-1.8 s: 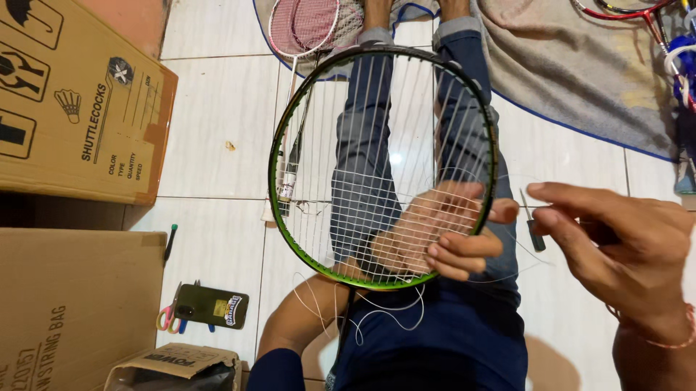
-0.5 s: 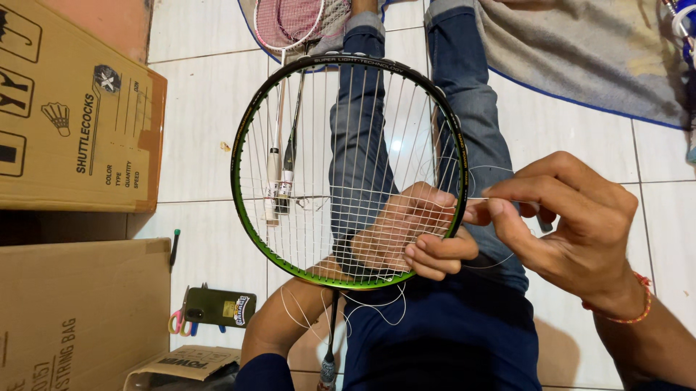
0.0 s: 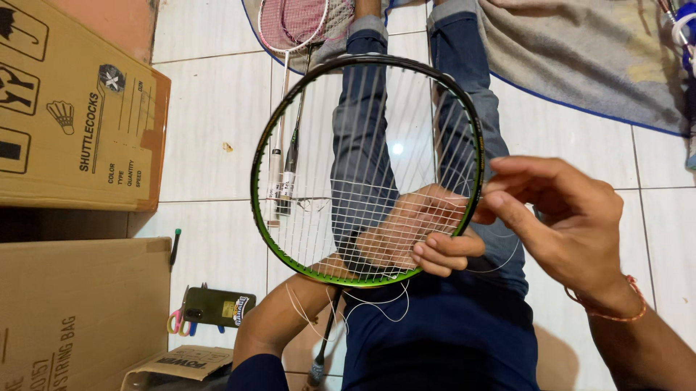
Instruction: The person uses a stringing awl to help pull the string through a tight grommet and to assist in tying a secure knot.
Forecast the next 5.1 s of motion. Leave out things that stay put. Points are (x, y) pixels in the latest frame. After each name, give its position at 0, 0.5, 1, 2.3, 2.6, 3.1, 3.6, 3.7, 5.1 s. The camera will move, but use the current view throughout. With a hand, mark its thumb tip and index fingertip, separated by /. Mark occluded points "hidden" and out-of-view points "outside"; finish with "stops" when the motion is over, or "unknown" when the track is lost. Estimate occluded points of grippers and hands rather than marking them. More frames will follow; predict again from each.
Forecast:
black and green badminton racket: (368, 172) (396, 192) (437, 204) (440, 223) stops
white racket string: (484, 195) (476, 217) (492, 230) (491, 230) (491, 219) (489, 200) (482, 194) (481, 194) (446, 180)
left hand: (468, 209)/(473, 235) (465, 228)/(457, 248) (439, 143)/(465, 116) (442, 166)/(464, 152) (442, 167)/(462, 153) (439, 169)/(459, 154) (436, 171)/(454, 155) (435, 171)/(454, 155) (428, 179)/(436, 168)
right hand: (491, 206)/(495, 171) (487, 226)/(476, 198) (503, 241)/(502, 212) (506, 228)/(507, 206) (496, 215)/(514, 197) (495, 203)/(518, 186) (487, 196)/(510, 175) (487, 195)/(509, 173) (453, 188)/(456, 151)

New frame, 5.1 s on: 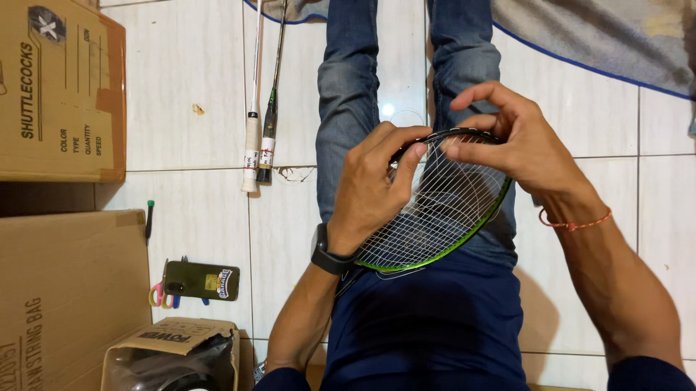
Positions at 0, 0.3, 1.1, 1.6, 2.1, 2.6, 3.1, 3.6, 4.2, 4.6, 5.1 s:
black and green badminton racket: (427, 203) (425, 203) (422, 204) (408, 205) (408, 211) (407, 212) (406, 213) (336, 186) (235, 220) (254, 200) (284, 182)
white racket string: (440, 149) (428, 149) (403, 155) (384, 169) (386, 171) (382, 171) (375, 170) (414, 92) (448, 122) (461, 133) (448, 139)
left hand: (420, 149)/(430, 136) (409, 159)/(417, 148) (388, 163)/(398, 150) (368, 164)/(377, 158) (371, 164)/(363, 152) (368, 162)/(361, 152) (367, 163)/(373, 155) (319, 131)/(322, 105) (345, 184)/(367, 136) (356, 188)/(380, 132) (368, 181)/(400, 127)
right hand: (448, 159)/(453, 115) (433, 155)/(437, 112) (408, 159)/(389, 120) (391, 164)/(389, 138) (398, 177)/(406, 183) (393, 175)/(401, 182) (379, 169)/(392, 174) (476, 93)/(478, 85) (571, 93)/(571, 98) (549, 104)/(554, 122) (548, 108)/(556, 107)

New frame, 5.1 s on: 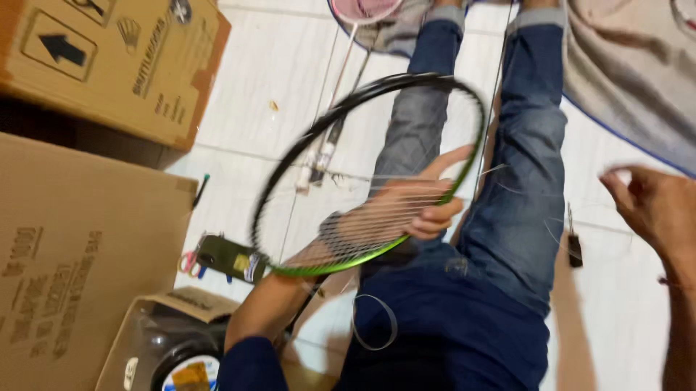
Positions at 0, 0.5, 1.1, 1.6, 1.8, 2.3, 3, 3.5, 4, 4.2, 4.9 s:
black and green badminton racket: (368, 176) (398, 177) (436, 157) (431, 157) (432, 157) (434, 157) (446, 160) (468, 201) (486, 219) (483, 220) (478, 221)
white racket string: (500, 179) (534, 193) (564, 227) (565, 215) (565, 213) (560, 210) (560, 206) (530, 233) (525, 251) (524, 247) (529, 236)
left hand: (451, 189)/(481, 152) (471, 198)/(488, 215) (537, 210)/(541, 234) (540, 211)/(525, 234) (540, 211)/(534, 236) (538, 210)/(558, 239) (546, 209)/(518, 237) (488, 150)/(516, 160) (516, 165)/(545, 155) (508, 166)/(539, 155) (499, 166)/(528, 153)
right hand: (606, 171)/(613, 172) (581, 184)/(601, 209) (581, 237)/(586, 231) (585, 215)/(594, 215) (585, 213)/(592, 215) (581, 211)/(577, 217) (567, 209)/(571, 197) (541, 235)/(539, 204) (530, 250)/(541, 229) (531, 244)/(544, 227) (537, 239)/(565, 212)

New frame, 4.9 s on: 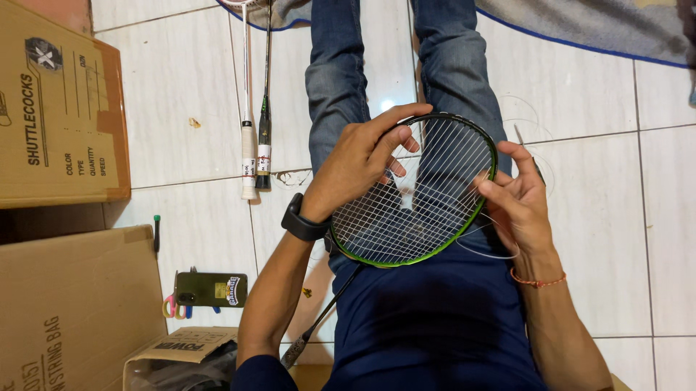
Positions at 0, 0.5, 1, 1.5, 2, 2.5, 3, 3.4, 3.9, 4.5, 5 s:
black and green badminton racket: (412, 192) (410, 195) (409, 194) (407, 194) (406, 197) (405, 198) (410, 198) (406, 200) (393, 202) stops
white racket string: (473, 188) (469, 173) (460, 153) (448, 143) (433, 142) (414, 143) (411, 148) (395, 149) (366, 160) (359, 162) (373, 168)
left hand: (405, 135)/(429, 112) (403, 137)/(427, 115) (403, 138)/(425, 116) (400, 139)/(419, 118) (398, 143)/(416, 122) (394, 147)/(403, 130) (400, 155)/(405, 143) (376, 160)/(382, 145) (350, 158)/(359, 156) (350, 165)/(355, 162) (354, 162)/(348, 138)
right hand: (480, 190)/(502, 152) (476, 171)/(500, 135) (463, 153)/(487, 115) (450, 150)/(466, 105) (436, 149)/(447, 101) (418, 145)/(423, 97) (421, 156)/(406, 108) (402, 151)/(384, 106) (380, 155)/(382, 140) (367, 170)/(375, 167) (387, 180)/(396, 183)

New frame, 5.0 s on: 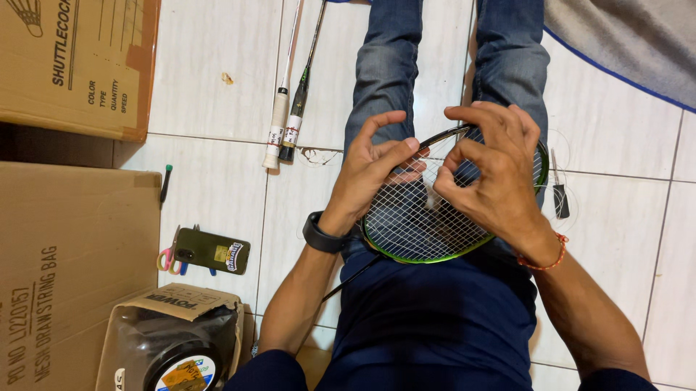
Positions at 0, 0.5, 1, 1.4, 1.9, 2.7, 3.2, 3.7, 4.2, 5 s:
black and green badminton racket: (443, 203) (440, 204) (445, 200) (353, 173) (319, 208) (410, 207) (366, 169) (401, 152) stops
white racket string: (433, 160) (427, 160) (407, 144) (491, 80) (522, 102) (523, 168) (513, 169) (569, 197) (564, 180) (563, 184)
left hand: (415, 149)/(407, 124) (412, 149)/(406, 124) (393, 143)/(395, 141) (362, 100)/(376, 68) (423, 149)/(429, 133) (488, 186)/(515, 139) (471, 170)/(486, 191) (540, 196)/(544, 226) (531, 194)/(555, 228) (530, 200)/(510, 240)
right hand: (444, 175)/(455, 180) (438, 166)/(449, 173) (412, 149)/(415, 140) (619, 105)/(618, 128) (614, 102)/(594, 99) (544, 155)/(548, 173) (580, 142)/(577, 141) (590, 196)/(593, 199) (587, 183)/(589, 187) (585, 186)/(586, 194)

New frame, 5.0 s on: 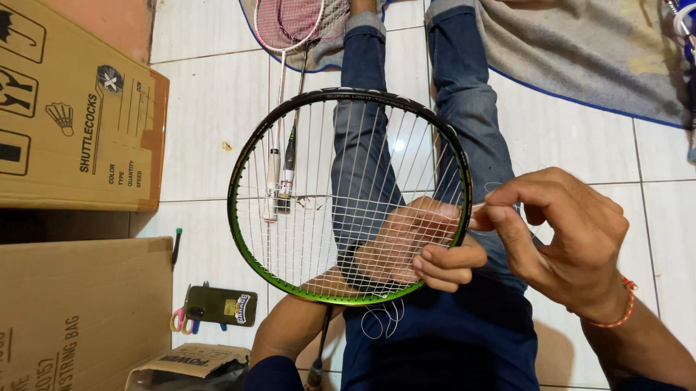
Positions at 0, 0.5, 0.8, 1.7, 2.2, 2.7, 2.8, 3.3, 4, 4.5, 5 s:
black and green badminton racket: (350, 198) (349, 199) (347, 201) (393, 195) (432, 209) (428, 219) (427, 219) (425, 222) (421, 223) stops
white racket string: (480, 204) (478, 209) (477, 210) (489, 217) (496, 223) (483, 230) (479, 227) (478, 223) (475, 197) (468, 189) (457, 181)
left hand: (458, 220)/(448, 255) (455, 223)/(484, 237) (456, 223)/(488, 239) (485, 222)/(487, 239) (435, 150)/(458, 129) (425, 163)/(451, 147) (424, 164)/(451, 148) (417, 168)/(443, 151) (415, 172)/(436, 156) stops
right hand: (495, 204)/(499, 210) (493, 209)/(497, 215) (495, 209)/(500, 214) (504, 219)/(496, 184) (506, 232)/(500, 210) (497, 240)/(496, 212) (488, 231)/(498, 208) (490, 229)/(503, 198) (479, 201)/(506, 179) (473, 193)/(498, 167) (462, 187)/(485, 156)

